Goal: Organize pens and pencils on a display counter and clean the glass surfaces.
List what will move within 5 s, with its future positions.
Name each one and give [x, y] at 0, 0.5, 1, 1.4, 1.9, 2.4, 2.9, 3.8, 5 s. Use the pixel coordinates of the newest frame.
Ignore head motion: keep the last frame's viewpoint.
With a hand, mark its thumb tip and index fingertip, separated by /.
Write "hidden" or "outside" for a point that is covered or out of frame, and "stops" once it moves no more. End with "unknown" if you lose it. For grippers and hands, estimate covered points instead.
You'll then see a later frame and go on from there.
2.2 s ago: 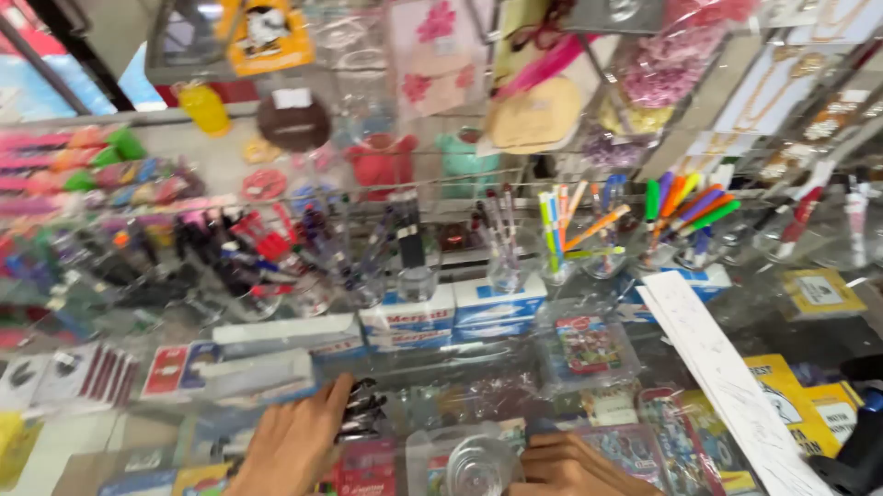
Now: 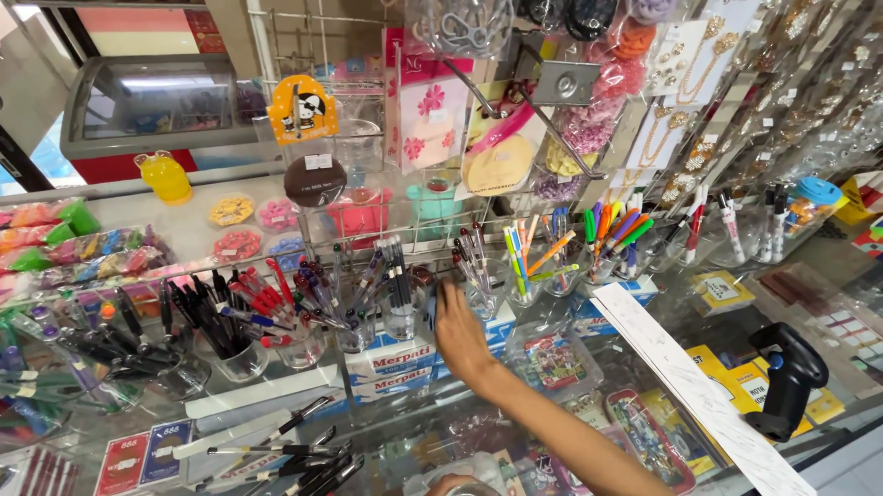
blue-gray cleaning cloth: [433, 307] [424, 299] [448, 387] [569, 489] [511, 467] [520, 461] [508, 412] [533, 471] [495, 450]
clear glass cup: hidden hidden hidden outside [505, 453] [517, 432] [530, 414] [487, 457] [480, 489]
right hand: [451, 326]/[445, 283] [415, 321]/[436, 299] [468, 432]/[463, 380] outside/[580, 464] outside/[529, 485] [523, 446]/[517, 423] [534, 450]/[517, 415] outside [540, 468]/[527, 431]

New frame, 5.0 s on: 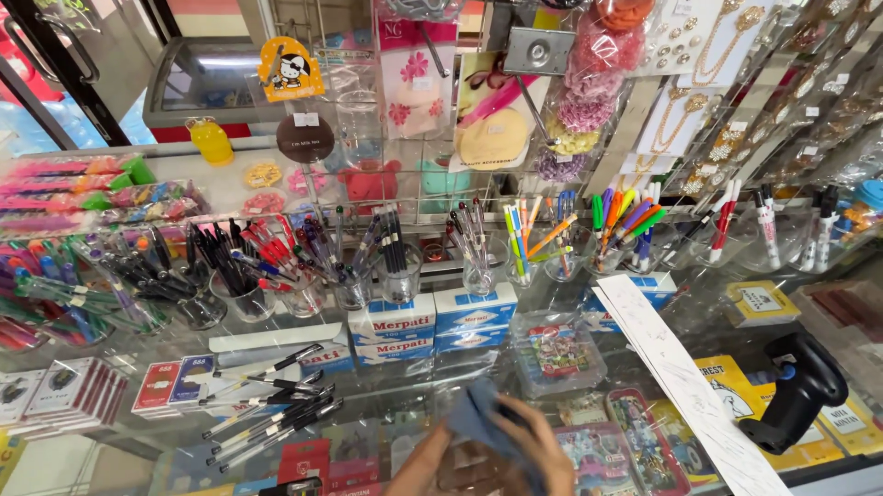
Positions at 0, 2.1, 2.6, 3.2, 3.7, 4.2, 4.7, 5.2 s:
blue-gray cleaning cloth: [486, 420] [446, 273] [457, 357] [519, 370] [585, 384] [580, 383] [596, 390] [596, 390]
clear glass cup: [469, 455] hidden hidden [447, 448] [435, 432] stops
bunch of black-capped pens: [273, 406] [273, 406] [273, 406] [273, 406] [273, 406] [273, 406] [273, 406] [294, 398]
left hand: [462, 413]/[482, 416] [469, 315]/[463, 297] unknown
right hand: [527, 443]/[520, 407] [445, 307]/[452, 270] [479, 388]/[468, 357] outside/[659, 477] [582, 410]/[566, 367] [547, 398]/[531, 380] [612, 355]/[598, 351] [617, 345]/[600, 344]

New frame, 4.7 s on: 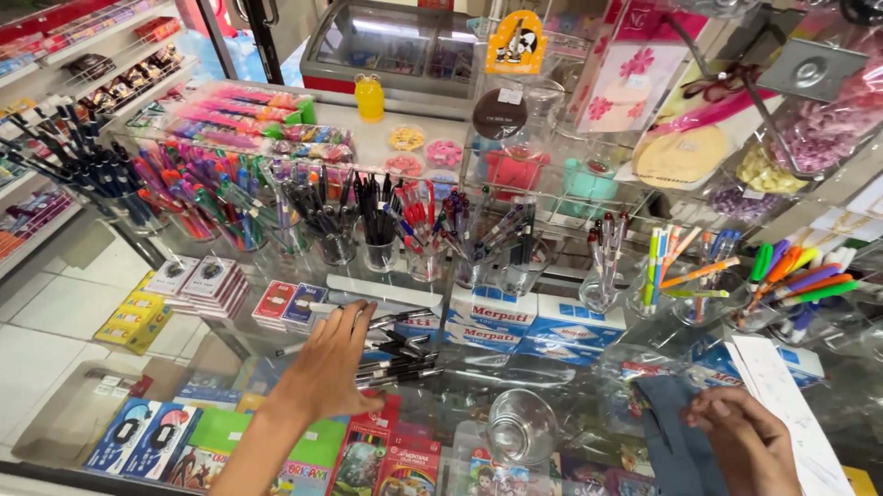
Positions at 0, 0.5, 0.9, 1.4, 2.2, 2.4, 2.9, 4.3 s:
bunch of black-capped pens: [386, 347] [390, 343] [391, 340] [435, 321] [559, 308] [552, 309] [550, 320] [551, 383]
left hand: [379, 402]/[371, 300] [387, 391]/[377, 324] [386, 378]/[381, 333] [421, 335]/[428, 314] [557, 336]/[557, 312] [561, 339]/[556, 310] [557, 351]/[557, 318] [516, 408]/[532, 413]
right hand: [721, 408]/[704, 400] [733, 400]/[711, 392] [723, 402]/[704, 394] [688, 391]/[670, 381] [548, 310]/[583, 259] [541, 308]/[548, 281] [534, 315]/[539, 286] [527, 362]/[536, 360]

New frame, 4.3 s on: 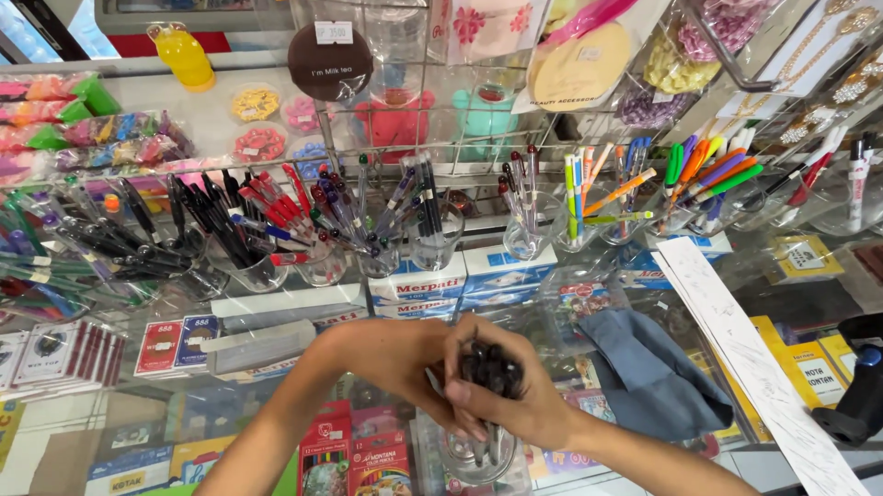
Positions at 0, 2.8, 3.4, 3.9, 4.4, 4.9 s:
blue-gray cleaning cloth: [651, 375] [483, 237] [480, 268] [570, 379] stops
clear glass cup: [477, 452] [477, 452] [477, 452] [479, 344] [480, 277] [482, 262]
bunch of black-capped pens: [487, 379] [442, 348] [442, 348] [457, 293] [473, 233] [480, 218]
right hand: [450, 384]/[462, 373] [491, 262]/[487, 210] [492, 299]/[487, 253] [550, 371]/[565, 351] [550, 377]/[566, 357] [552, 379]/[569, 362]

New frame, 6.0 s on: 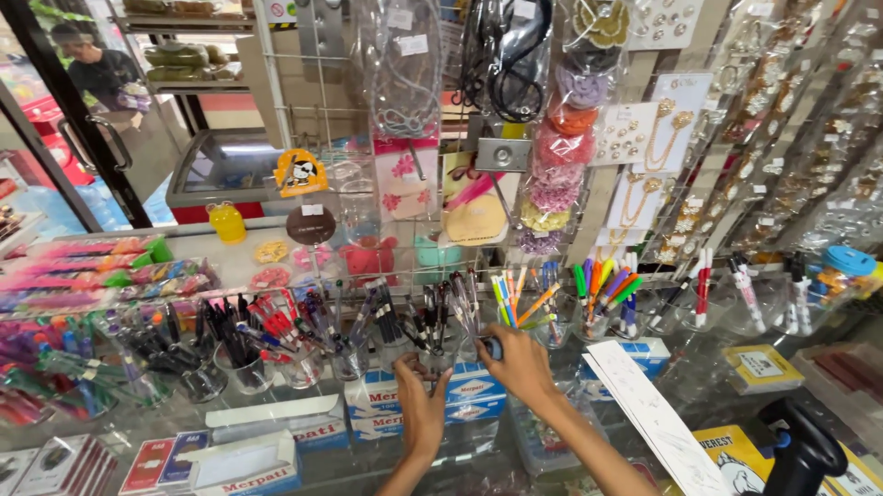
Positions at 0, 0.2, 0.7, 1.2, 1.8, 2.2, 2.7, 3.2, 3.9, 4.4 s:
blue-gray cleaning cloth: [491, 349] [491, 348] [489, 348] [489, 353] [463, 381] [456, 382] [466, 376] [483, 364] [490, 368] [490, 372]
left hand: [451, 371]/[418, 355] [449, 369]/[416, 353] [448, 369]/[416, 353] [448, 373]/[414, 352] [399, 361]/[374, 358] [403, 360]/[374, 355] [438, 358]/[415, 347] [438, 359]/[429, 347] [446, 363]/[430, 353] [435, 365]/[431, 347]
right hand: [478, 345]/[484, 337] [477, 344]/[484, 339] [476, 344]/[484, 339] [476, 348]/[482, 329] [450, 374]/[449, 332] [446, 377]/[445, 332] [454, 370]/[469, 337] [472, 350]/[486, 317] [475, 354]/[486, 351] [477, 358]/[486, 355]

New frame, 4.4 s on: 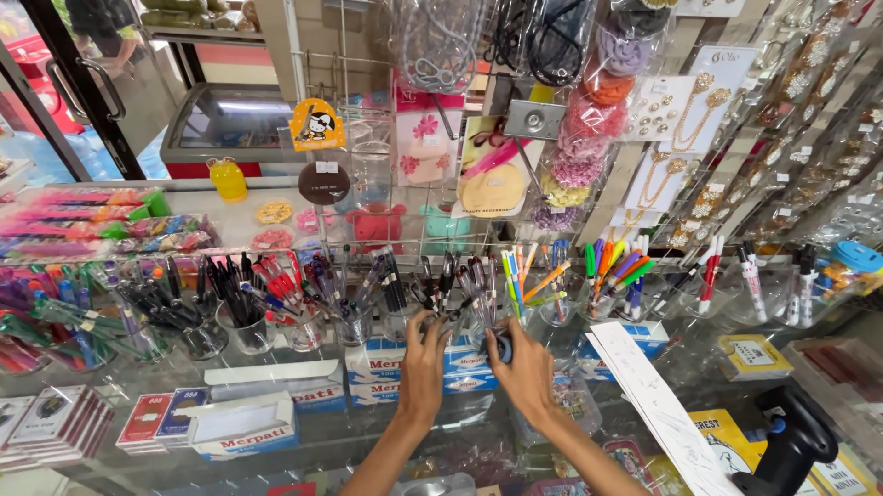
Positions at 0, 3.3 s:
right hand: [489, 332]/[499, 330] [477, 338]/[483, 307]

